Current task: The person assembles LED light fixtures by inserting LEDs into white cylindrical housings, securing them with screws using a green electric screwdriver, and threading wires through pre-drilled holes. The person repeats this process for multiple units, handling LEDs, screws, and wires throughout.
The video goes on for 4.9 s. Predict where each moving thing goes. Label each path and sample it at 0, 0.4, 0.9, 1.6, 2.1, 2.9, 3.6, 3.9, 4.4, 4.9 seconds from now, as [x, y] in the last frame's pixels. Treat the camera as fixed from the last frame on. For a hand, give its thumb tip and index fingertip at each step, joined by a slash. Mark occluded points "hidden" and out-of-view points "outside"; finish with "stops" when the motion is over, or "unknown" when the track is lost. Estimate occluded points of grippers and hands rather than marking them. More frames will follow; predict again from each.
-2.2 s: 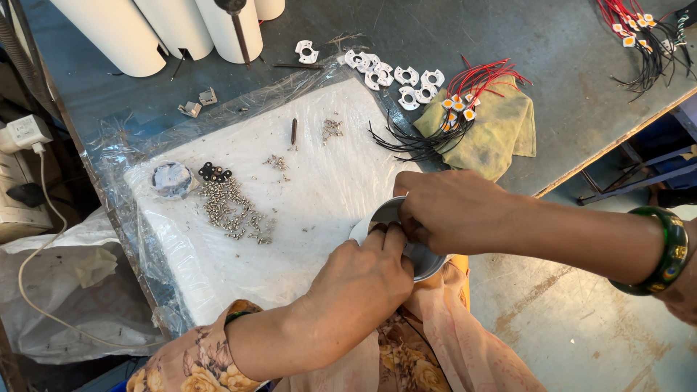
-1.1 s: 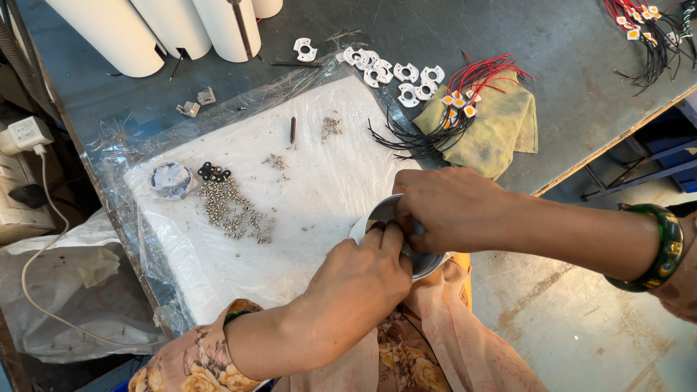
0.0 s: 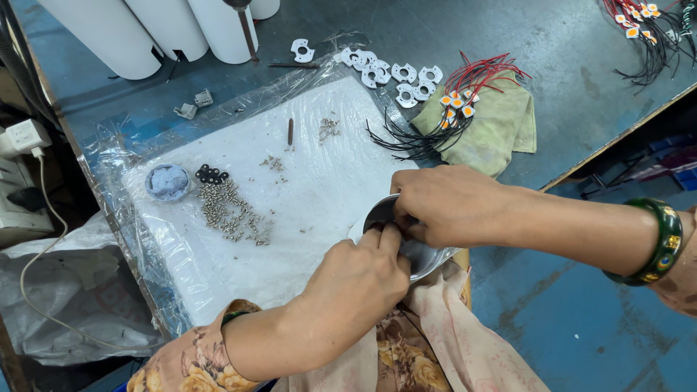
green electric screwdriver: [241, 9] [241, 9] [241, 9] [241, 9] [241, 9] outside [677, 205] [664, 202] [641, 207] [636, 200]
white cylindrical housing: [403, 237] [402, 238] [404, 235] [408, 238] [411, 234] [406, 235] [417, 234] stops
left hand: [379, 277]/[379, 270] [377, 277]/[378, 270] [378, 274]/[380, 267] [383, 278]/[384, 270] [386, 273]/[386, 264] [379, 275]/[382, 266] [395, 276]/[395, 269] [395, 277]/[395, 267] [390, 281]/[393, 272] [386, 284]/[393, 270]
right hand: [414, 231]/[405, 226] [413, 229]/[407, 222] [415, 223]/[408, 218] [415, 227]/[409, 222] [420, 198]/[414, 184] outside [683, 222]/outside outside outside/[684, 146] outside/[623, 168]

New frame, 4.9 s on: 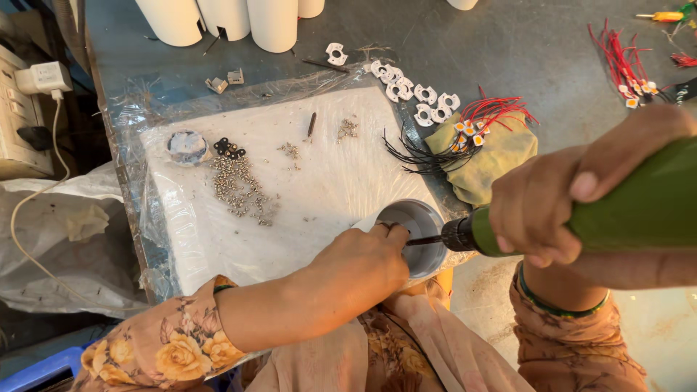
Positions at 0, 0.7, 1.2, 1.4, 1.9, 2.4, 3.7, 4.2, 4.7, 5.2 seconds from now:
green electric screwdriver: [599, 207] [585, 190] [607, 204] [614, 180] [600, 185] [591, 197] [575, 204] [580, 208] [603, 187] [615, 200]
white cylindrical housing: [408, 240] [410, 231] [424, 240] [424, 240] [416, 234] stops
left hand: [369, 280]/[378, 268] [374, 272]/[377, 266] [387, 292]/[401, 247] [395, 306]/[395, 232] [409, 288]/[406, 228] [409, 280]/[405, 236] [286, 200]/[281, 190] [317, 214]/[309, 214] [414, 250]/[410, 241] [403, 233]/[399, 222]
right hand: outside/[594, 188] [670, 197]/[591, 168] [670, 188]/[659, 173] [678, 169]/[621, 160] [686, 226]/[584, 178] [651, 210]/[591, 181] [584, 203]/[596, 173] [599, 216]/[600, 180] [686, 225]/[593, 189] outside/[610, 196]

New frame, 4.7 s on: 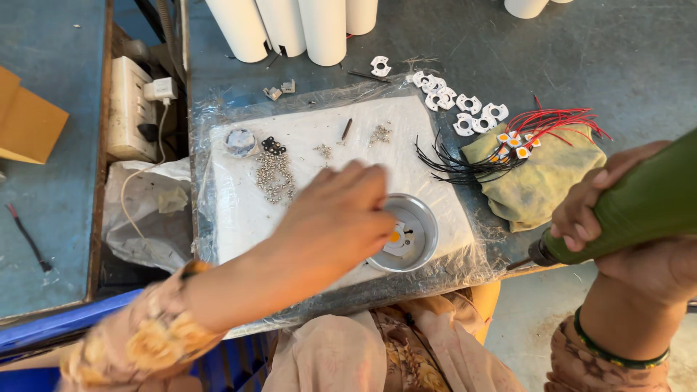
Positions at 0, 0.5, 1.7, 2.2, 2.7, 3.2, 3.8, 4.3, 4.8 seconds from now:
green electric screwdriver: [637, 205] [670, 227] [555, 145] [525, 114] [533, 100] [518, 72] [506, 67] [485, 74] [471, 71]
left hand: [372, 242]/[370, 232] [381, 229]/[378, 218] [358, 280]/[345, 251] [356, 279]/[341, 254] [358, 278]/[343, 255] [357, 283]/[341, 256] [359, 279]/[340, 257] [358, 279]/[339, 256] [354, 274]/[343, 242]
right hand: outside/[609, 202] outside/[636, 214] [644, 142]/[593, 128] outside/[505, 117] outside/[497, 115] outside/[463, 95] outside/[437, 118] [693, 102]/[421, 138] [567, 149]/[377, 147]

